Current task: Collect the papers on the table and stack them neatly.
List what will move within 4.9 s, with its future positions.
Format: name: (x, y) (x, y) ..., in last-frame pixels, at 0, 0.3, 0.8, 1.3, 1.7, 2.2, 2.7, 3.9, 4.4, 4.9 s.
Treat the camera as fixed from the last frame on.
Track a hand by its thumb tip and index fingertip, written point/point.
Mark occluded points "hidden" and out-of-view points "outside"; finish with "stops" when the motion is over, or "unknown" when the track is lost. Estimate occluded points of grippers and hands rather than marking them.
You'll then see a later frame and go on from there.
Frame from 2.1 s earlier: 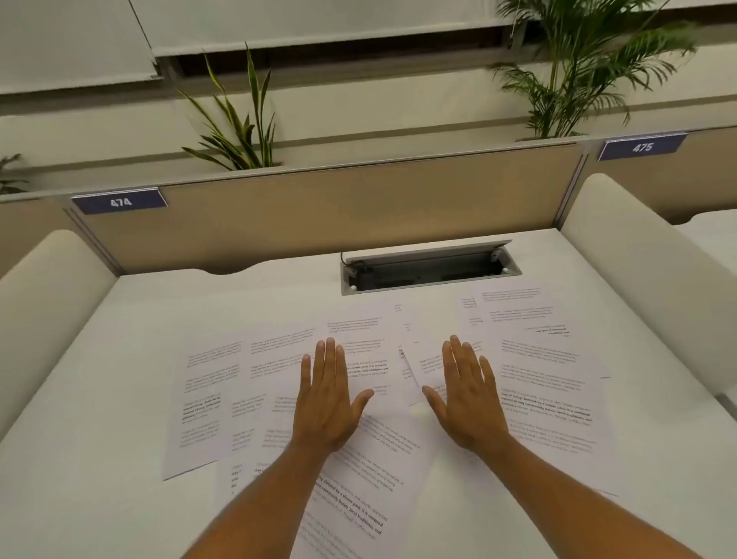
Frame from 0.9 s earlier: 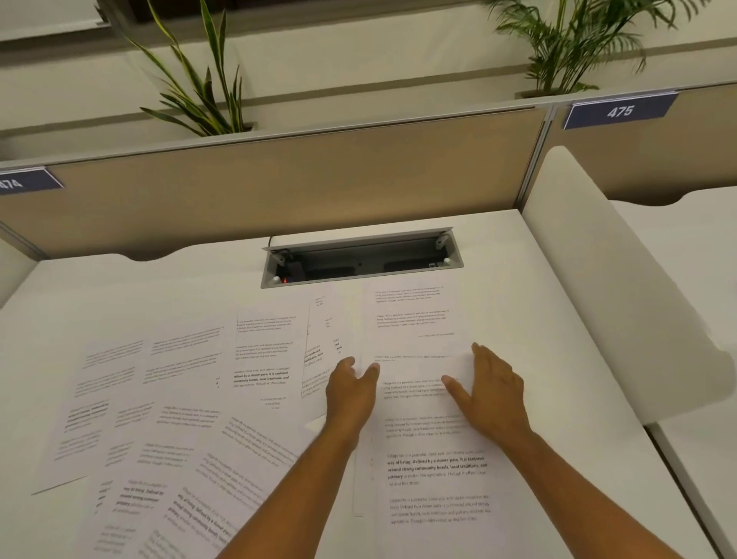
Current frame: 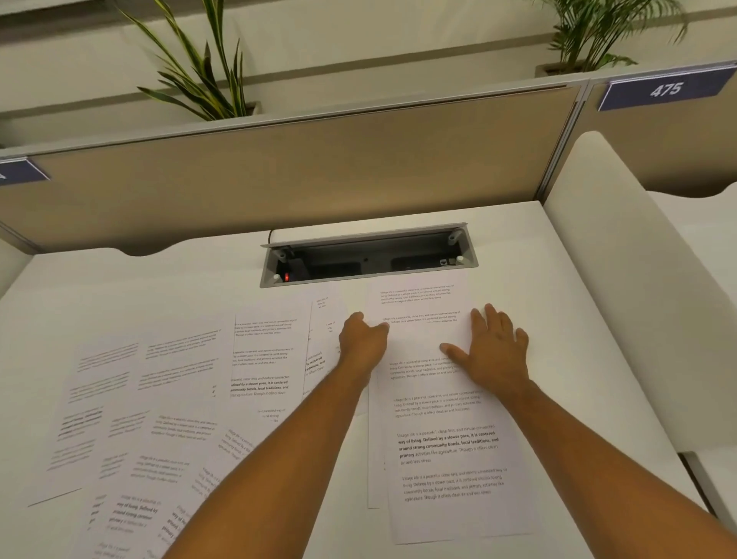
stack of printed papers: (438, 398) (447, 401) (445, 377) (455, 393) (433, 394) (416, 454) (417, 483) (348, 468) (328, 482) (321, 488)
bunch of printed sheets: (167, 484) (167, 484) (167, 484) (167, 484) (167, 484) (167, 484) (167, 484) (168, 549) (160, 530) (157, 523)
left hand: (385, 320)/(361, 312) (385, 316)/(369, 313) (405, 318)/(395, 320) (401, 354)/(407, 342) (379, 363)/(379, 350) (354, 391)/(341, 356) (348, 428)/(338, 413) (191, 517)/(106, 489) (165, 510)/(74, 494) (145, 515)/(85, 511)
right hand: (442, 341)/(476, 310) (434, 378)/(471, 309) (436, 364)/(470, 301) (470, 345)/(517, 312) (467, 369)/(466, 360) (474, 403)/(497, 367) (475, 435)/(489, 407) (398, 480)/(394, 472) (376, 491)/(372, 483) (373, 494)/(366, 490)

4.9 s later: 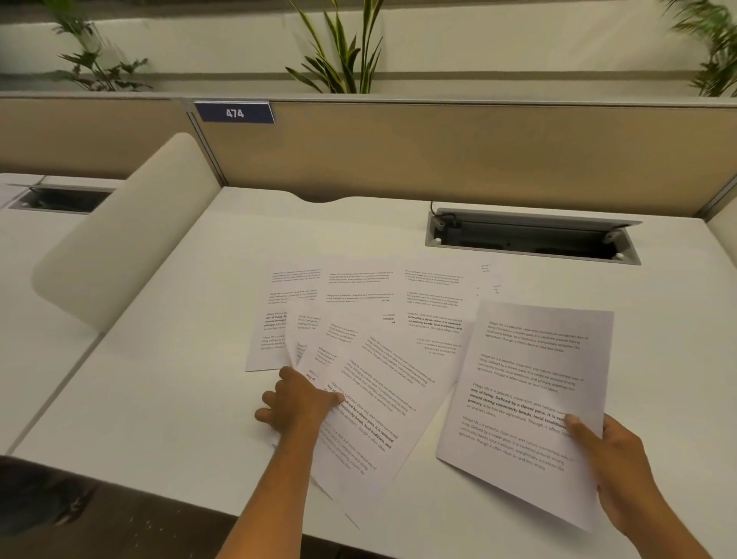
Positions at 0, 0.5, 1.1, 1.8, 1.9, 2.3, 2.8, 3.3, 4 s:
stack of printed papers: (530, 400) (533, 405) (507, 427) (479, 388) (494, 365) (503, 384) (523, 374) (497, 367) (490, 361)
bunch of printed sheets: (363, 403) (352, 373) (429, 375) hidden hidden hidden hidden hidden hidden
pair of printed sheets: (317, 290) (317, 290) (317, 290) (317, 290) (317, 290) (317, 290) (317, 290) (317, 290) (326, 314)
left hand: (342, 398)/(294, 384) (318, 352)/(310, 330) (376, 375)/(389, 363) (416, 375)/(427, 364) (425, 361)/(433, 348) (435, 356)/(443, 328) (442, 348)/(441, 313) (435, 357)/(445, 345) (349, 327)/(279, 321)
right hand: (570, 419)/(562, 414) (573, 421)/(563, 406) (532, 387)/(502, 384) (527, 380)/(525, 363) (546, 363)/(546, 352) (555, 379)/(579, 349) (568, 389)/(579, 375) (523, 390)/(526, 377) (520, 374)/(524, 367)

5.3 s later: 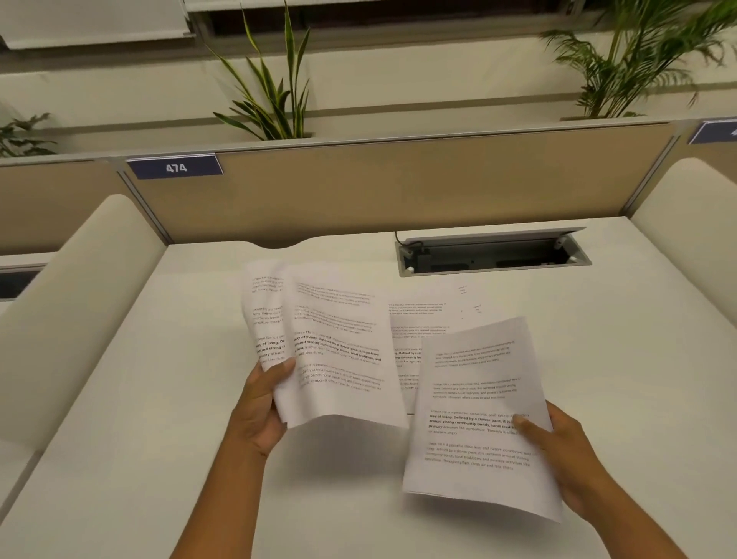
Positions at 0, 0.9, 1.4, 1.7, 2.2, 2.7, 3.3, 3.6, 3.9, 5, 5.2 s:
stack of printed papers: (480, 415) (446, 440) (464, 417) (490, 428) (540, 391) (595, 354) (572, 362) (566, 365) (562, 366) stops
bunch of printed sheets: (426, 317) (426, 317) (426, 317) (426, 317) (451, 339) (468, 336) (486, 341) (491, 337) (492, 336) (479, 335) (475, 334)
left hand: (302, 366)/(304, 343) (393, 465)/(396, 436) (405, 395)/(395, 394) (435, 423)/(442, 410) (410, 364)/(392, 359) (433, 361)/(382, 357) (445, 325)/(406, 330) (446, 327)/(414, 321) (448, 324)/(414, 310) (458, 321)/(430, 283) (456, 315)/(428, 284)
right hand: (514, 414)/(508, 398) (492, 423)/(481, 425) (508, 421)/(499, 398) (518, 423)/(510, 403) (583, 400)/(573, 375) (632, 368)/(625, 346) (612, 371)/(598, 350) (606, 372)/(589, 353) (603, 373)/(586, 354) (601, 381)/(585, 360) (600, 381)/(584, 359)

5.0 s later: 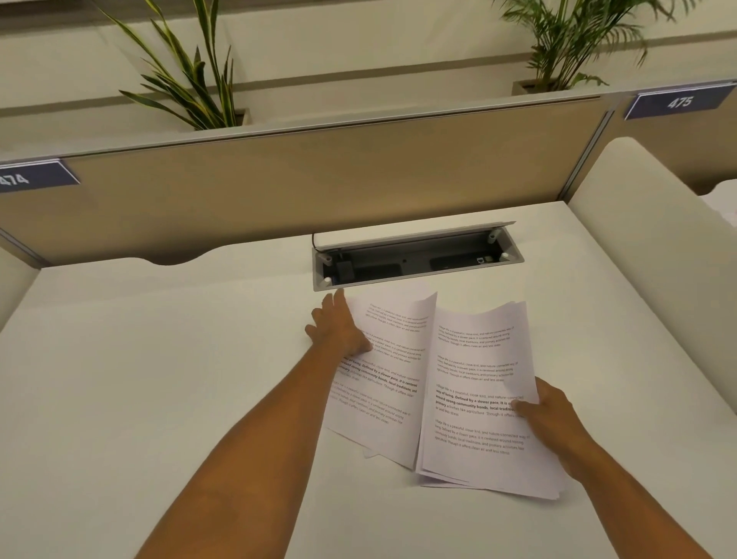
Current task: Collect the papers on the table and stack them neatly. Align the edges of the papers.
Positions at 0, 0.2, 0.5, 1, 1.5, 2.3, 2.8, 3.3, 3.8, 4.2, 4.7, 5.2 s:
stack of printed papers: (481, 394) (481, 396) (483, 395) (476, 399) (464, 407) (351, 438) (326, 406) (331, 452) (334, 456) (338, 450) (336, 464) (334, 461)
bunch of printed sheets: (378, 375) (374, 373) (371, 369) (343, 383) (267, 338) hidden hidden hidden hidden hidden hidden hidden
left hand: (374, 343)/(345, 298) (371, 336)/(343, 298) (369, 328)/(353, 311) (338, 348)/(319, 333) (232, 290)/(237, 288) (291, 377)/(294, 362) (252, 403)/(248, 372) (268, 437)/(267, 418) (256, 443)/(259, 415) (263, 450)/(272, 425) (268, 451)/(274, 422) (273, 451)/(282, 430)
right hand: (520, 406)/(506, 382) (520, 406)/(505, 381) (516, 406)/(501, 381) (509, 413)/(498, 389) (500, 417)/(491, 392) (415, 405)/(400, 395) (400, 415)/(406, 389) (384, 434)/(387, 419) (394, 434)/(402, 398) (402, 428)/(400, 406) (411, 434)/(426, 388) (337, 420)/(328, 398)

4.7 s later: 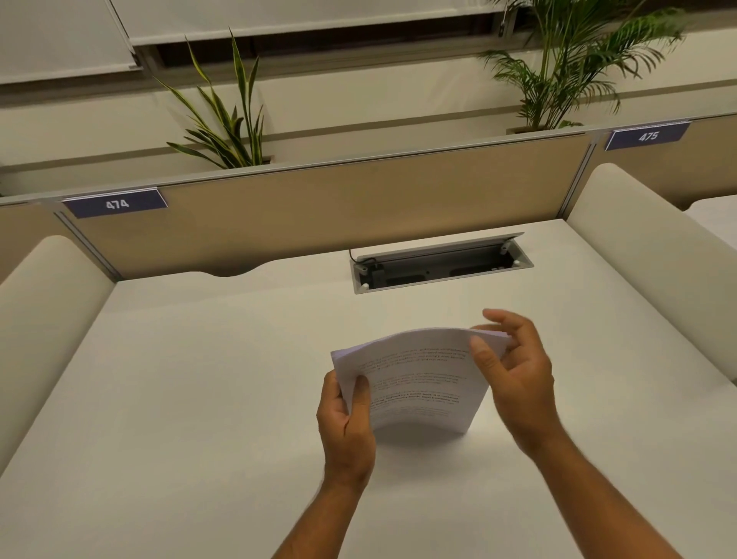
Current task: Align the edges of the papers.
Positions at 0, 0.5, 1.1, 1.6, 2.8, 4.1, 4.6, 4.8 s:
stack of printed papers: (417, 378) (410, 385) (412, 341) (410, 355) (407, 381) (400, 349) (402, 370) (403, 358)
left hand: (359, 379)/(361, 359) (361, 382)/(369, 363) (319, 361)/(327, 350) (326, 375)/(326, 359) (332, 406)/(331, 388) (332, 351)/(347, 340) (349, 380)/(355, 367) (343, 376)/(350, 359)
right hand: (475, 342)/(481, 315) (411, 353)/(401, 340) (489, 312)/(471, 309) (484, 364)/(479, 347) (478, 363)/(510, 328) (464, 349)/(449, 348) (464, 382)/(448, 386) (466, 374)/(447, 375)

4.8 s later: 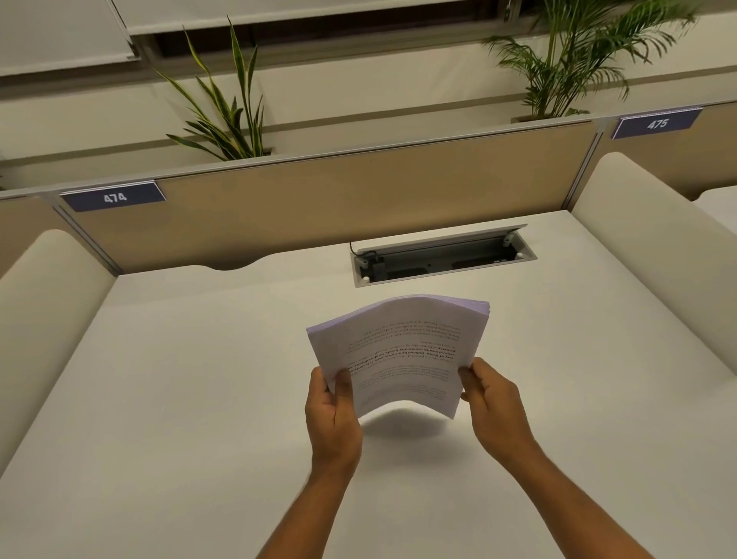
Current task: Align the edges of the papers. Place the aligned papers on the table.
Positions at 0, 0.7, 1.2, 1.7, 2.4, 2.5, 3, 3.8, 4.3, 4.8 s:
stack of printed papers: (402, 353) (400, 366) (394, 370) (393, 355) (388, 340) (388, 351) (385, 377) (330, 369) (280, 376) (232, 348)
left hand: (340, 372)/(347, 354) (349, 392)/(351, 374) (349, 400)/(356, 386) (326, 373)/(292, 361) (299, 355)/(308, 351) (306, 364)/(312, 360) (301, 364)/(292, 356) (300, 413)/(308, 385) (224, 404)/(242, 378) (179, 359)/(190, 341)
right hand: (465, 369)/(447, 370) (460, 389)/(444, 391) (423, 339)/(443, 264) (435, 316)/(425, 302) (489, 353)/(476, 343) (482, 366)/(469, 358) (472, 372)/(450, 370) (393, 413)/(388, 384) (334, 360)/(330, 341) (278, 339)/(279, 325)

